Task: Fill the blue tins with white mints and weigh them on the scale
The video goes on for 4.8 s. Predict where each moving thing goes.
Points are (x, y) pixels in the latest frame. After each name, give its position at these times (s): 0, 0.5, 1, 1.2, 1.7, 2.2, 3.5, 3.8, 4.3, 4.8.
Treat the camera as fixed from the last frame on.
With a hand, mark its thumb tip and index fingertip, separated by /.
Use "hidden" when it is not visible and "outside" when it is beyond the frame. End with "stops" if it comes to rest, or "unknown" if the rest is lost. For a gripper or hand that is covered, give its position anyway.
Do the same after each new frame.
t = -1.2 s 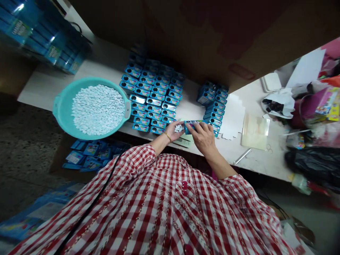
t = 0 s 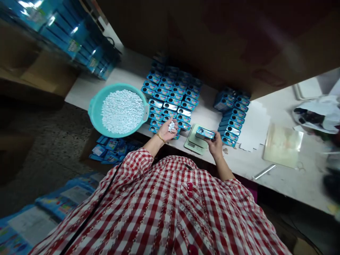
blue mint tin: (205, 134) (204, 135) (204, 135) (204, 135) (204, 135) (204, 135) (210, 99) (206, 92) stops
blue mint tin: (222, 103) (222, 103) (222, 103) (222, 103) (222, 103) (222, 103) hidden hidden (211, 116) (202, 135)
handful of white mints: (172, 127) (170, 145) (168, 150) (168, 151) (174, 146) (174, 146) (165, 144) (162, 145) (170, 147) (172, 148)
left hand: (172, 118)/(173, 120) (171, 138)/(176, 137) (172, 144)/(178, 142) (172, 145)/(178, 143) (176, 141)/(181, 140) (176, 141)/(180, 139) (166, 138)/(168, 138) (163, 140)/(164, 140) (172, 140)/(174, 140) (175, 143)/(178, 142)
right hand: (204, 136)/(209, 132) (180, 148)/(177, 141) (172, 154)/(170, 153) (173, 154)/(172, 153) (200, 138)/(196, 136) (216, 134)/(213, 133) (212, 103)/(213, 97) (215, 95)/(212, 90) (216, 118)/(212, 118) (176, 150)/(175, 145)

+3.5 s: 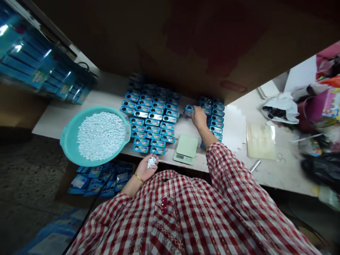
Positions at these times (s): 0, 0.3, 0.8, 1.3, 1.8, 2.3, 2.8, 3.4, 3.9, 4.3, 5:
blue mint tin: (190, 110) (185, 103) stops
blue mint tin: hidden hidden (194, 125) (188, 147) (188, 147) (188, 147) (187, 147) (188, 145) (181, 148) (186, 152) (189, 152)
handful of white mints: (152, 163) (149, 164) (157, 164) (160, 166) (157, 173) (163, 167) (163, 160) (168, 155) (172, 151) (175, 148) (177, 148)
left hand: (153, 155)/(154, 156) (150, 158)/(150, 158) (159, 156)/(160, 157) (163, 159)/(165, 158) (160, 164)/(162, 164) (165, 161)/(169, 159) (165, 151)/(166, 153) (112, 139)/(113, 136) (167, 138)/(174, 138) (174, 141)/(179, 139) (179, 142)/(182, 140)
right hand: (193, 114)/(193, 107) (194, 105)/(191, 102) (198, 127)/(195, 127) (165, 167)/(162, 161) (160, 172)/(159, 171) (175, 160)/(173, 161) (188, 155)/(190, 147) (189, 148)/(191, 142) (181, 153)/(175, 145) (185, 157)/(176, 148) (188, 158)/(181, 149)

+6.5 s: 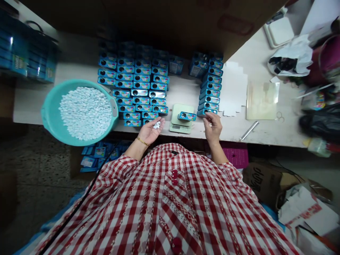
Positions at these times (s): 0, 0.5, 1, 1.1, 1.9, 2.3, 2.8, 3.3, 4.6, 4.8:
blue mint tin: (187, 116) (186, 116) (175, 73) stops
blue mint tin: (198, 67) (198, 67) (198, 67) (198, 67) (182, 113) (182, 114) (182, 114) (182, 114) (184, 111) (185, 111)
handful of white mints: (157, 125) (159, 124) (147, 126) (146, 127) (159, 126) (155, 127) (158, 122) (161, 123) (172, 112) (172, 113)
left hand: (157, 121)/(160, 116) (159, 121)/(163, 116) (147, 123)/(148, 118) (146, 124)/(147, 119) (159, 122)/(162, 117) (156, 122)/(157, 117) (160, 121)/(161, 117) (162, 118)/(164, 117) (170, 107)/(173, 105) (171, 107)/(174, 105)
right hand: (205, 119)/(204, 114) (189, 121)/(188, 112) (180, 75)/(177, 68) (184, 72)/(183, 66) (182, 116)/(179, 116) (194, 114)/(193, 108) (190, 118)/(189, 108) (184, 120)/(182, 107) (183, 115)/(179, 110) (186, 115)/(182, 109)

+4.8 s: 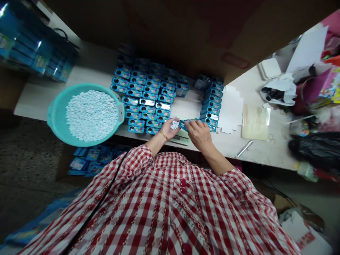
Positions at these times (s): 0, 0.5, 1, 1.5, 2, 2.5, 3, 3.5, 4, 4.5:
blue mint tin: (188, 125) (188, 127) (188, 126) (188, 127) (187, 130) (187, 127) (188, 127) (188, 127) (182, 100) (181, 95)
handful of white mints: (175, 125) (161, 127) (159, 129) (164, 130) (171, 129) (177, 128) (162, 129) (162, 129) (152, 129) (148, 130)
left hand: (175, 119)/(178, 118) (160, 121)/(164, 118) (159, 125)/(162, 120) (166, 126)/(169, 121) (182, 129)/(185, 124) (179, 126)/(181, 122) (165, 125)/(167, 120) (164, 127)/(166, 121) (154, 125)/(155, 120) (150, 128)/(150, 123)
right hand: (189, 129)/(185, 123) (188, 131)/(190, 123) (206, 127)/(205, 123) (188, 132)/(191, 121) (182, 129)/(177, 126) (187, 126)/(184, 124) (198, 124)/(195, 122) (189, 133)/(191, 122) (185, 105)/(184, 98) (207, 81)/(204, 77)

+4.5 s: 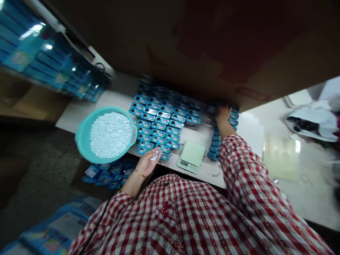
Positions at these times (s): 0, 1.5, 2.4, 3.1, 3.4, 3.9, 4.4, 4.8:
blue mint tin: (214, 110) (194, 153) stops
handful of white mints: (155, 156) (162, 174) (176, 159) (163, 161) (167, 162) (162, 174) (175, 161) (169, 162)
left hand: (157, 153)/(158, 148) (166, 168)/(168, 168) (176, 154)/(180, 151) (164, 156)/(167, 151) (168, 157)/(172, 153) (165, 167)/(167, 168) (177, 155)/(183, 154) (170, 156)/(175, 154)
right hand: (219, 108)/(217, 103) (167, 176)/(164, 174) (195, 153)/(191, 151) (195, 156)/(193, 154) (189, 156)/(185, 153) (167, 176)/(164, 173) (189, 157)/(187, 155) (201, 156)/(197, 153)

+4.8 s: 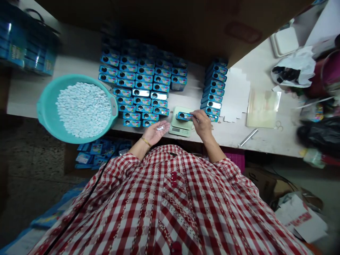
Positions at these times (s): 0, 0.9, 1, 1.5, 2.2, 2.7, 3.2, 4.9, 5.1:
handful of white mints: (160, 128) (150, 131) (149, 130) (152, 131) (156, 136) (159, 140) (158, 138) (107, 115) (91, 115)
left hand: (160, 123)/(166, 120) (150, 126)/(154, 122) (149, 125)/(152, 121) (152, 125)/(157, 122) (156, 135)/(161, 136) (158, 135)/(163, 135) (159, 134)/(164, 132) (110, 113)/(109, 114) (88, 107)/(91, 111)
right hand: (192, 116)/(188, 114) (189, 122)/(188, 112) (190, 120)/(187, 113) (181, 126)/(180, 120) (157, 144)/(154, 144) (183, 117)/(180, 116) (183, 116)/(179, 115) (194, 126)/(191, 125) (190, 126)/(188, 125)

